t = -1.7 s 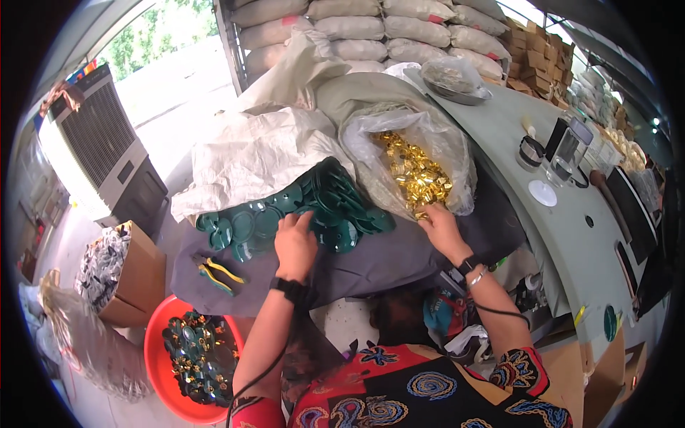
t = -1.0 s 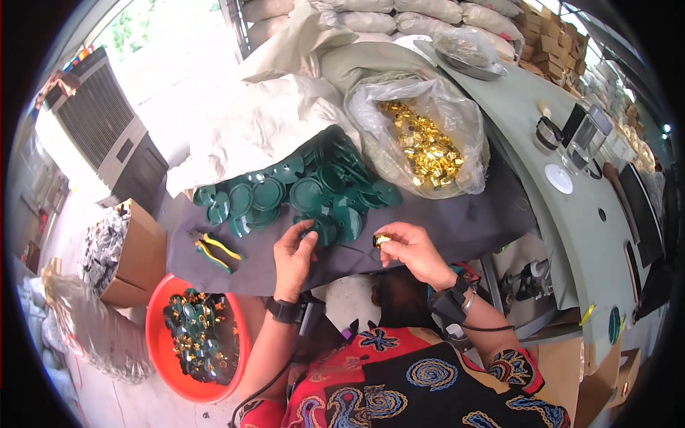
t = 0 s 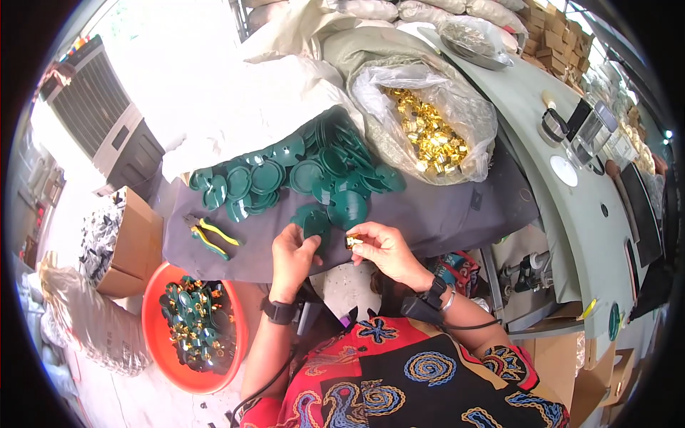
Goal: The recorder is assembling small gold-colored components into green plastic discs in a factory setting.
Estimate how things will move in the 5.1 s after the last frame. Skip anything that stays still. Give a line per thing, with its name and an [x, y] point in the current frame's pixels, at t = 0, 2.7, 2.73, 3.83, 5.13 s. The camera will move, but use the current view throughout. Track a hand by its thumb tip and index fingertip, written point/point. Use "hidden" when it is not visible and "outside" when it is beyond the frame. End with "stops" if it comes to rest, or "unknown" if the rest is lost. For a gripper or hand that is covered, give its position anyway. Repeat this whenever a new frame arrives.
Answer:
green plastic disc: [315, 226] [308, 235] [311, 238] [348, 259] [311, 240]
small gold component: [353, 242] [423, 215] [424, 217] [358, 271] hidden
left hand: [319, 238]/[311, 240] [306, 245]/[299, 239] [311, 246]/[307, 240] [347, 280]/[349, 269] [315, 264]/[317, 250]
right hand: [354, 247]/[347, 236] [424, 220]/[420, 209] [427, 220]/[422, 208] [355, 263]/[351, 270] [321, 249]/[328, 247]

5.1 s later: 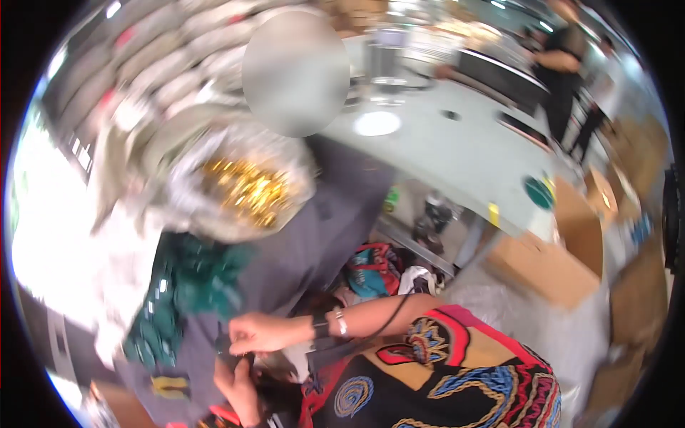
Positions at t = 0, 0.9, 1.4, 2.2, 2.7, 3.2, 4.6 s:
green plastic disc: [231, 304] [231, 304] [231, 304] [231, 304] [231, 304] [230, 305] [255, 342]
left hand: [241, 360]/[235, 349] [226, 354]/[226, 342] outside unknown
right hand: [235, 347]/[241, 341] [271, 256]/[271, 254] [267, 257]/[268, 254] [263, 276]/[260, 270] [263, 275]/[261, 271] [287, 216]/[285, 216] [282, 341]/[263, 330]

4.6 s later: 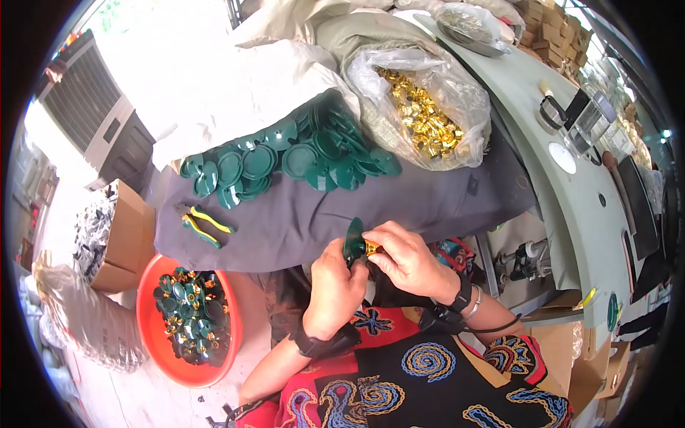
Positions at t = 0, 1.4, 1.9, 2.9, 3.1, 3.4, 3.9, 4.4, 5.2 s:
green plastic disc: hidden hidden hidden [341, 256] [339, 252] [312, 250] hidden hidden hidden
small gold component: hidden hidden [432, 153] [360, 253] [356, 250] [321, 257] hidden hidden hidden
green plastic disc: hidden hidden hidden hidden hidden hidden hidden [321, 180] [349, 224]
small gold component: hidden hidden hidden hidden hidden hidden hidden [441, 151] [385, 219]
left hand: [358, 262]/[356, 250] [192, 268]/[194, 260] [314, 162]/[316, 159] [350, 266]/[351, 255] [348, 267]/[346, 260] [309, 271]/[305, 267] [152, 331]/[143, 328] [325, 191]/[321, 194] [344, 232]/[347, 229]
right hand: [372, 258]/[368, 236] [426, 157]/[429, 155] [429, 156]/[433, 143] [361, 259]/[357, 245] [356, 252]/[353, 241] [323, 253]/[324, 255] [444, 153]/[442, 150] [437, 156]/[445, 148] [386, 226]/[383, 209]

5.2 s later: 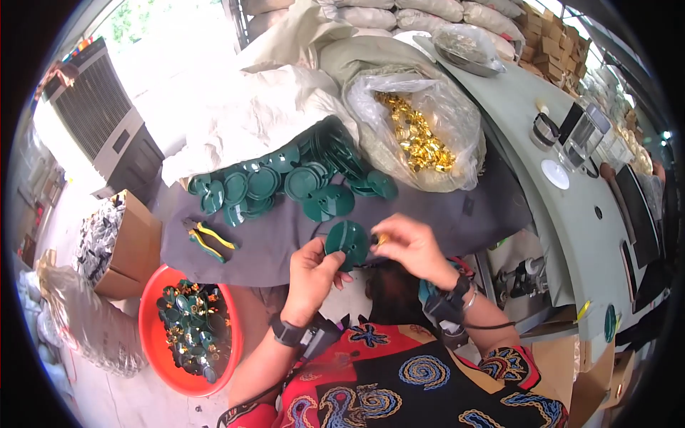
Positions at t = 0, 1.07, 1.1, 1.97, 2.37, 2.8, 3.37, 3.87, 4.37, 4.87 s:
green plastic disc: [347, 244] [336, 267] [358, 260] [293, 270] hidden hidden hidden hidden hidden hidden
small gold component: [381, 240] [356, 276] [373, 270] [301, 276] hidden hidden hidden hidden hidden hidden
green plastic disc: [337, 200] [337, 200] [337, 200] [337, 200] [337, 200] [337, 200] [337, 200] [340, 197] [359, 248] [360, 265]
small gold component: hidden hidden hidden hidden hidden hidden [420, 201] [418, 204] [383, 251] [374, 266]
left hand: [341, 252]/[345, 249] [330, 279]/[326, 276] [343, 279]/[335, 278] [283, 286]/[284, 278] [171, 340]/[175, 336] [186, 288]/[190, 285] [287, 234]/[286, 223] [337, 209]/[319, 197] [365, 256]/[368, 244] [361, 283]/[358, 273]
right hand: [382, 246]/[379, 230] [348, 273]/[345, 276] [356, 270]/[353, 272] [336, 277]/[339, 267] [416, 169]/[414, 167] [409, 172]/[409, 171] [416, 208]/[424, 196] [418, 208]/[419, 197] [382, 259]/[377, 242] [374, 274]/[372, 263]

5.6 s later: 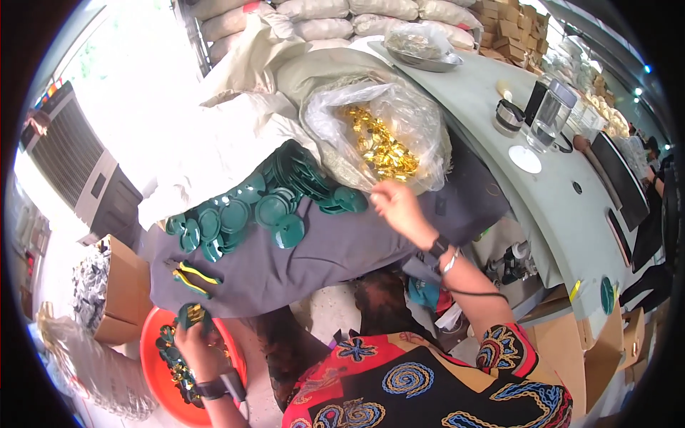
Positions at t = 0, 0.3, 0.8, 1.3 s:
small gold component: hidden hidden [394, 170] [381, 198]
left hand: [197, 328]/[196, 318] [167, 355]/[162, 353] [293, 234]/[282, 228] [296, 241]/[286, 237]
right hand: [370, 200]/[368, 195] [387, 186]/[379, 177] [395, 184]/[397, 180] [383, 206]/[381, 194]

